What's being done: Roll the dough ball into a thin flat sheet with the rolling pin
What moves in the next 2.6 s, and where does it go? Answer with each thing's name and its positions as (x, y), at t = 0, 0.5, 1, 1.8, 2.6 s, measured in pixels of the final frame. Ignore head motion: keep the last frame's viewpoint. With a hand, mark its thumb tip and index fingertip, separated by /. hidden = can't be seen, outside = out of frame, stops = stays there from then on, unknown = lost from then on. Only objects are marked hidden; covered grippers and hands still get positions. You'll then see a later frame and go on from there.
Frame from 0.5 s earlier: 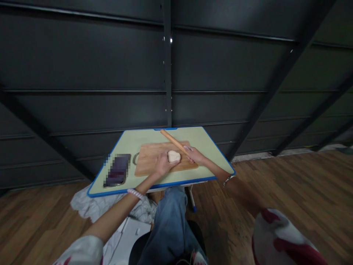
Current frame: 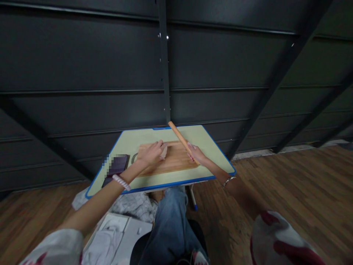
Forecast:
wooden rolling pin: hidden (179, 141) (179, 142) (161, 146) (161, 150)
left hand: (162, 157)/(167, 147) (164, 146)/(168, 147) (170, 146)/(169, 150) (153, 145)/(149, 145) (149, 147)/(146, 150)

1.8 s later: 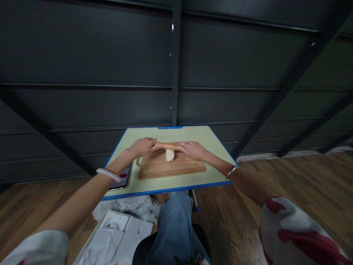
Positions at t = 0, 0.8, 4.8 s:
left hand: (161, 146)/(155, 145) (156, 147)/(152, 150) (162, 153)/(164, 149)

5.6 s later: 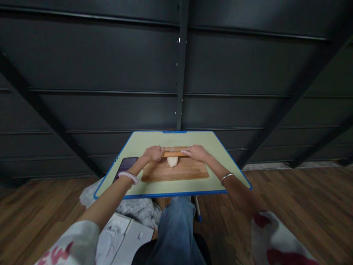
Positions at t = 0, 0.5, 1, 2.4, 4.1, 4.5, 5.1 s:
wooden rolling pin: (175, 154) (175, 153) (175, 156) (175, 155) (188, 151) stops
pale dough ball: (173, 160) (173, 160) (173, 160) (173, 160) (178, 164) (179, 163) (177, 165)
left hand: (166, 148)/(160, 160) (165, 149)/(162, 156) (168, 156)/(161, 156) (161, 155)/(160, 154) (180, 156)/(180, 160) (180, 152)/(180, 159) (178, 159)/(180, 160)
right hand: (182, 152)/(186, 152) (180, 150)/(187, 154) (185, 155)/(187, 152) (186, 155)/(185, 154) (196, 153)/(193, 164) stops

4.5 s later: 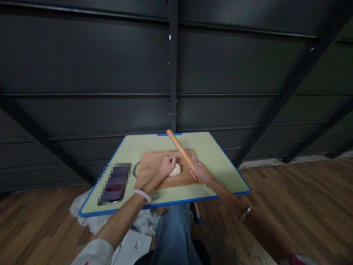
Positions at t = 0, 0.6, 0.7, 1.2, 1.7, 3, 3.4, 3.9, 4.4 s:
wooden rolling pin: (183, 153) (185, 154) (184, 154) (184, 153) (182, 156) (172, 165) (172, 166) (171, 168) (172, 172)
left hand: (175, 156)/(175, 164) (173, 165)/(176, 166) (182, 173)/(182, 174) (178, 170)/(182, 170) (169, 168)/(166, 157) unknown
right hand: (192, 156)/(189, 169) (192, 155)/(189, 168) (192, 155)/(189, 168) (192, 156)/(189, 169) (190, 160)/(191, 171) (180, 156)/(184, 163) (184, 160)/(188, 163) (183, 171)/(185, 166) (185, 177)/(186, 171)

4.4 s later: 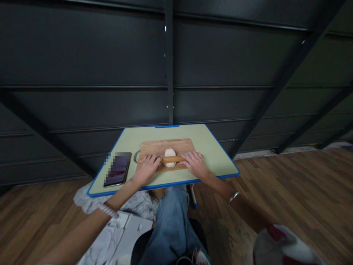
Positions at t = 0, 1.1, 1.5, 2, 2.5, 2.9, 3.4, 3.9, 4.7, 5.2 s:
wooden rolling pin: (170, 159) (171, 153) (170, 153) (169, 152) (168, 151) (169, 152) (169, 151) (168, 149) (171, 157) (170, 150)
left hand: (157, 165)/(161, 160) (168, 147)/(163, 155) (165, 151)/(161, 154) (161, 148)/(158, 153) unknown
right hand: (182, 163)/(183, 158) (176, 146)/(178, 153) (178, 154)/(181, 151) (174, 153)/(179, 152) (173, 149)/(176, 152) (181, 155)/(182, 149) (177, 148)/(182, 150) (176, 144)/(180, 148) (185, 163)/(182, 153) (180, 150)/(180, 143)

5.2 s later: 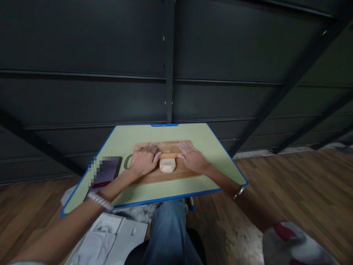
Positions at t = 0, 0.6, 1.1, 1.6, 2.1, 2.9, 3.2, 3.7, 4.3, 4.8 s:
wooden rolling pin: (168, 155) (167, 151) (167, 155) (168, 162) (168, 165) (170, 151) (170, 152) (170, 165) (170, 163) (168, 153)
left hand: (160, 153)/(158, 149) (161, 146)/(157, 146) (159, 156)/(155, 148) (154, 176)/(154, 161) (159, 166)/(155, 165) (170, 144)/(166, 143) (167, 147)/(163, 146) (165, 176)/(160, 163) (159, 157)/(156, 151) (158, 141)/(155, 140)
right hand: (179, 156)/(179, 146) (176, 145)/(178, 140) (181, 153)/(183, 147) (183, 165)/(186, 159) (186, 166)/(181, 160) (178, 147)/(177, 143) (178, 149)/(176, 146) (183, 165)/(179, 157) (171, 158)/(169, 149) (164, 143)/(164, 141)

